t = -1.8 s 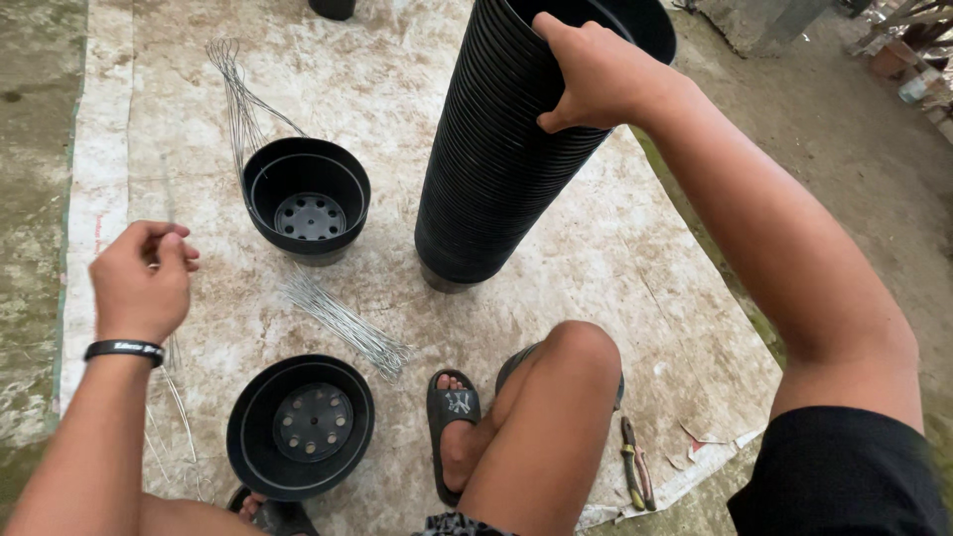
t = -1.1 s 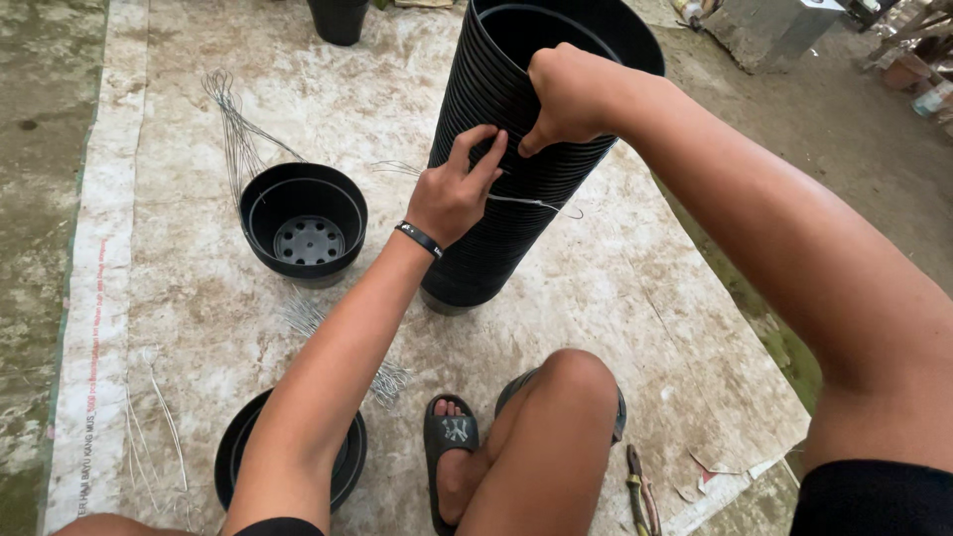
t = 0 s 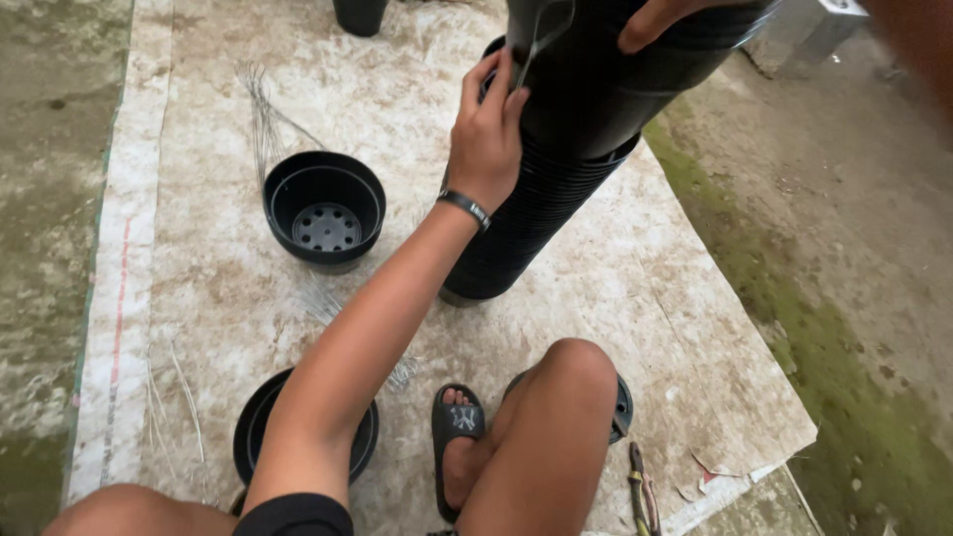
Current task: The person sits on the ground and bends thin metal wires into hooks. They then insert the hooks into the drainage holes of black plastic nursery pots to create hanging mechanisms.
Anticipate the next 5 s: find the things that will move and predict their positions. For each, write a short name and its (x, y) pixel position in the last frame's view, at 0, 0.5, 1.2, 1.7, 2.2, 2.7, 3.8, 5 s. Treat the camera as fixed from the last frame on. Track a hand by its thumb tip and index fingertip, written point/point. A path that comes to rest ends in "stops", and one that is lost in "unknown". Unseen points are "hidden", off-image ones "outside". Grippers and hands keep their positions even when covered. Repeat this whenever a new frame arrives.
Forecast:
black plastic nursery pot: hidden hidden (290, 398) (294, 438) stops
three-strand wire hanger with hook: (524, 67) (359, 236) (162, 437) (258, 300) (328, 285) (332, 302) stops
left hand: (513, 93)/(502, 56) (272, 185)/(271, 208) (101, 417)/(141, 402) (261, 309)/(287, 332) (311, 289)/(314, 281) (322, 295)/(322, 298) (335, 318)/(336, 309) (328, 310)/(329, 303)

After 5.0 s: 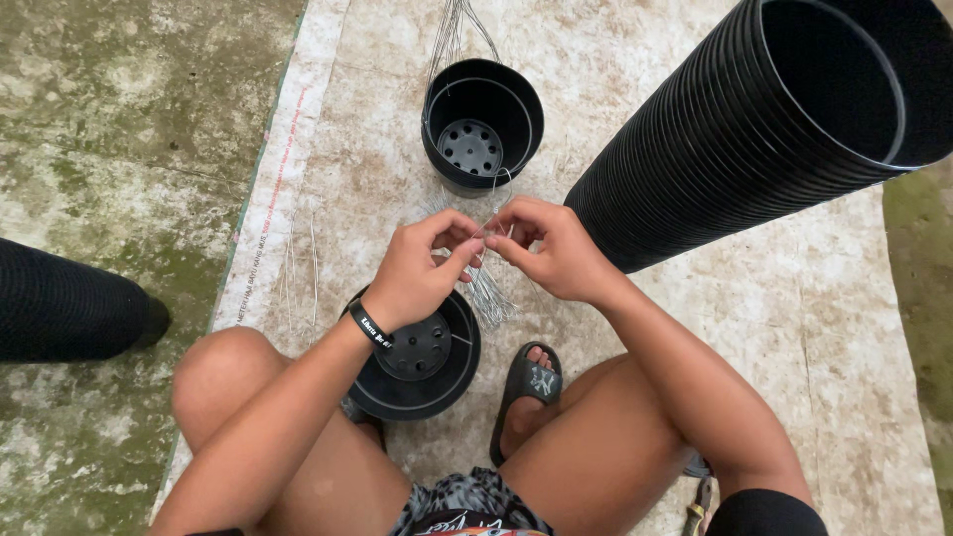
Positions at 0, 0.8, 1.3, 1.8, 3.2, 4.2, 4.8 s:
three-strand wire hanger with hook: (485, 241) (454, 235) (474, 242) (487, 259) (487, 267) (473, 253) (473, 245)
left hand: (478, 243)/(479, 235) (451, 223)/(466, 208) (465, 234)/(472, 229) (485, 259)/(492, 259) (486, 264)/(478, 266) (474, 252)/(478, 240) (469, 242)/(469, 239)
right hand: (492, 242)/(495, 234) (475, 257)/(484, 257) (474, 266)/(489, 271) (508, 229)/(508, 235) (494, 235)/(506, 251) (493, 263)/(500, 259) (497, 259)/(507, 255)

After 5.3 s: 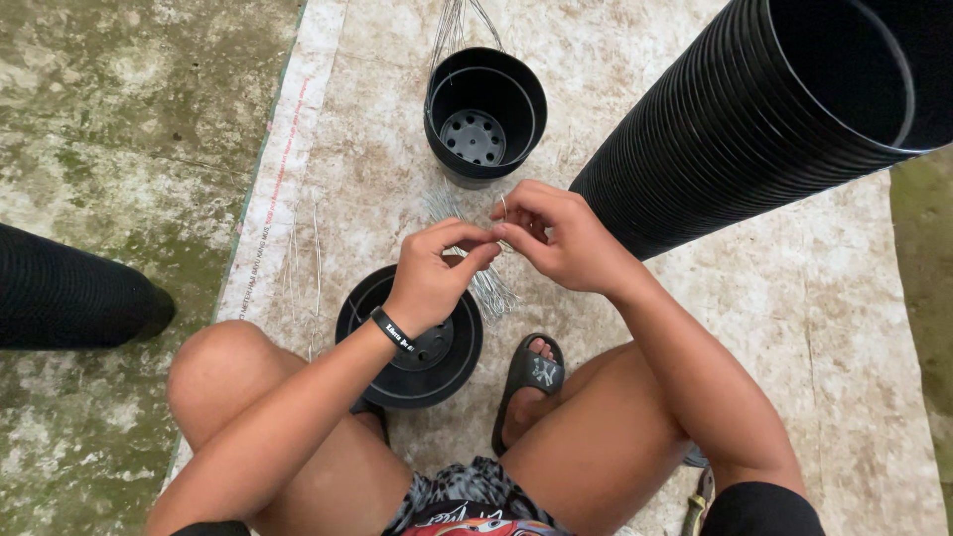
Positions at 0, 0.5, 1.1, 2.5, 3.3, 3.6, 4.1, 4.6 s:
black plastic nursery pot: (410, 337) (410, 337) (410, 337) (410, 337) (410, 337) (413, 334) (410, 323) (431, 305)
three-strand wire hanger with hook: (496, 235) (488, 230) (493, 227) (605, 190) (623, 190) (611, 190) (603, 171) (695, 61)
left hand: (491, 247)/(493, 241) (494, 240)/(495, 244) (488, 241)/(494, 230) (400, 216)/(395, 251) (390, 228)/(394, 239) (444, 400)/(430, 395) (444, 392)/(445, 384) (496, 411)/(509, 372)
right hand: (497, 235)/(499, 219) (492, 232)/(498, 232) (497, 226)/(495, 222) (672, 155)/(669, 166) (663, 168)/(660, 179) (647, 172)/(650, 184) (643, 153)/(648, 170) (828, 25)/(820, 32)

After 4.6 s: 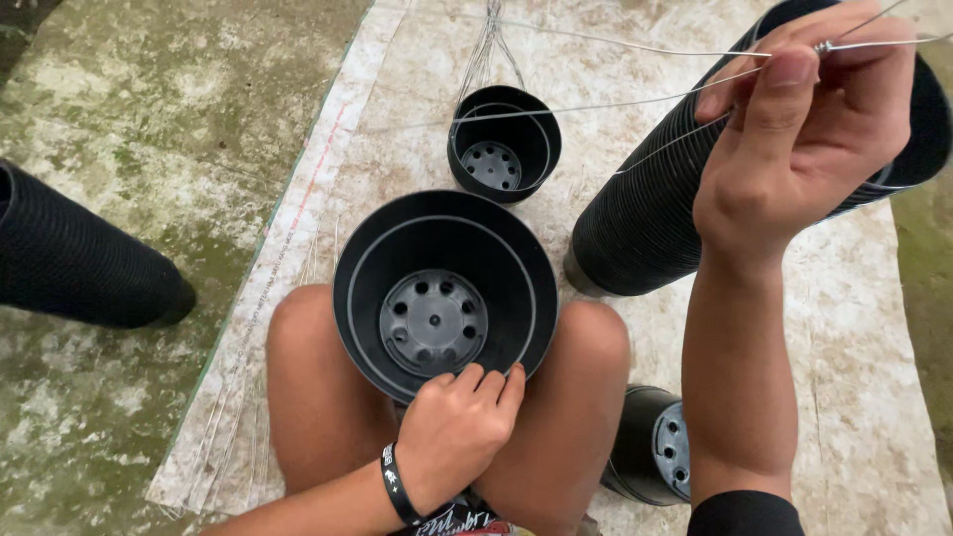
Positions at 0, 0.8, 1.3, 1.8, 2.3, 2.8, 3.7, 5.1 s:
black plastic nursery pot: (444, 302) (450, 316) (450, 316) (450, 316) (450, 316) (450, 316) (434, 325) (442, 324)
three-strand wire hanger with hook: (685, 86) (600, 164) (543, 159) (550, 134) (529, 127) (518, 121) (388, 97) (374, 107)
left hand: (496, 408)/(511, 372) (350, 279)/(361, 283) (330, 272)/(329, 273) (320, 280)/(331, 265) (308, 259)/(320, 250) (307, 226)/(315, 219) stops
right hand: (788, 59)/(786, 67) (712, 77)/(701, 96) (589, 128)/(596, 116) (600, 90)/(604, 89) (606, 223)/(604, 151) (596, 273)/(587, 271) (526, 291)/(523, 269) (523, 297)/(519, 278)

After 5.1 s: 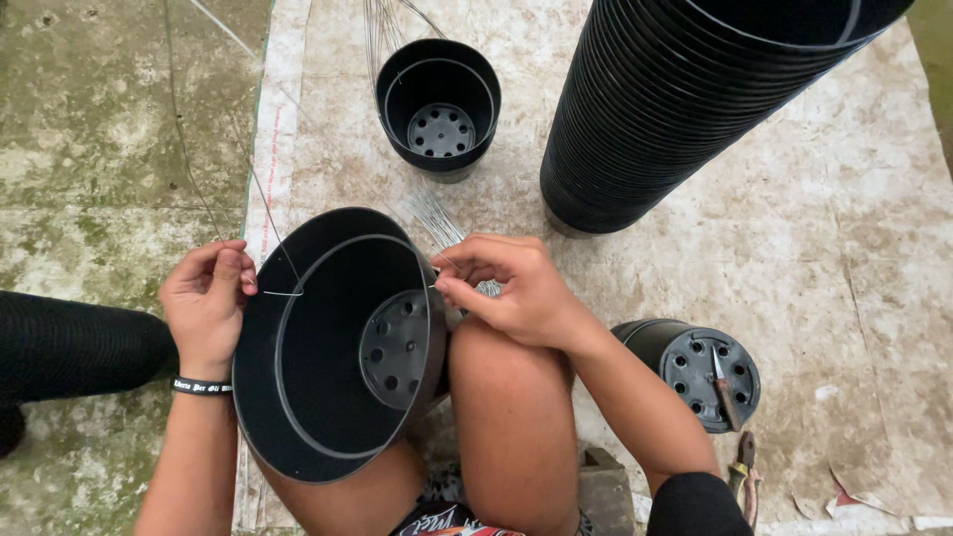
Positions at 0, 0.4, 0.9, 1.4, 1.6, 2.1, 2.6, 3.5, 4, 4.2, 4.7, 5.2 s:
black plastic nursery pot: (343, 344) (337, 342) (336, 339) (329, 342) (340, 336) (374, 328) (362, 313) (380, 304) (385, 301) (374, 300) (362, 298) (324, 317)
three-strand wire hanger with hook: (231, 119) (244, 112) (268, 117) (242, 116) (300, 102) (349, 99) (377, 97) (369, 91) (392, 87) (366, 95) (296, 112) (245, 124)
left hand: (232, 252)/(239, 245) (236, 253)/(243, 248) (240, 253)/(249, 248) (248, 252)/(255, 245) (248, 258)/(256, 251) (267, 269)/(272, 260) (269, 271)/(272, 261) (275, 264)/(277, 257) (275, 262)/(277, 255) (269, 261)/(275, 251) (241, 280)/(247, 266) (305, 255)/(293, 235)
right hand: (444, 283)/(436, 263) (436, 271)/(424, 256) (453, 265)/(457, 269) (437, 269)/(441, 269) (467, 251)/(465, 252) (475, 232)/(473, 235) (439, 205)/(446, 204) (421, 227)/(434, 205) (424, 210)/(441, 209) (417, 210)/(433, 190) (288, 356)/(295, 332) (411, 276)/(408, 247)

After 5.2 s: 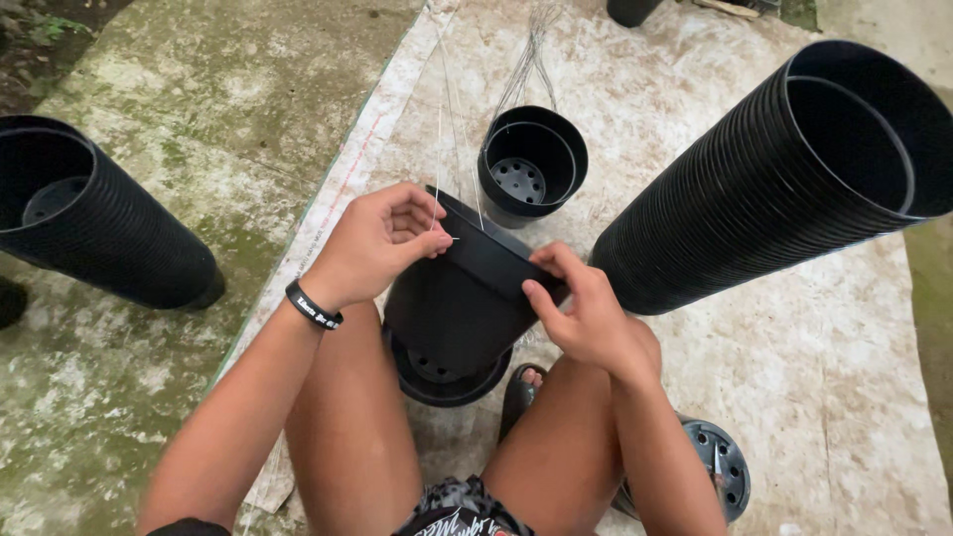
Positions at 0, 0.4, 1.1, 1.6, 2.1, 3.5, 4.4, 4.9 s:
black plastic nursery pot: (469, 290) (497, 289) (501, 292) (508, 291) (488, 296) (488, 281) stops
three-strand wire hanger with hook: (450, 127) (489, 135) (494, 134) (503, 127) (451, 120) (488, 140) (473, 152) (500, 140)
left hand: (444, 240)/(439, 221) (477, 238)/(473, 221) (477, 234)/(470, 219) (466, 243)/(468, 225) (454, 295)/(451, 272) (456, 358)/(449, 339) (454, 347)/(445, 338) (458, 340)/(452, 309)
right hand: (524, 286)/(529, 262) (550, 300)/(558, 279) (545, 298)/(551, 278) (520, 306)/(528, 284) (530, 329)/(536, 312) (505, 66)/(480, 81) (486, 71)/(461, 84) (526, 61)/(500, 78)

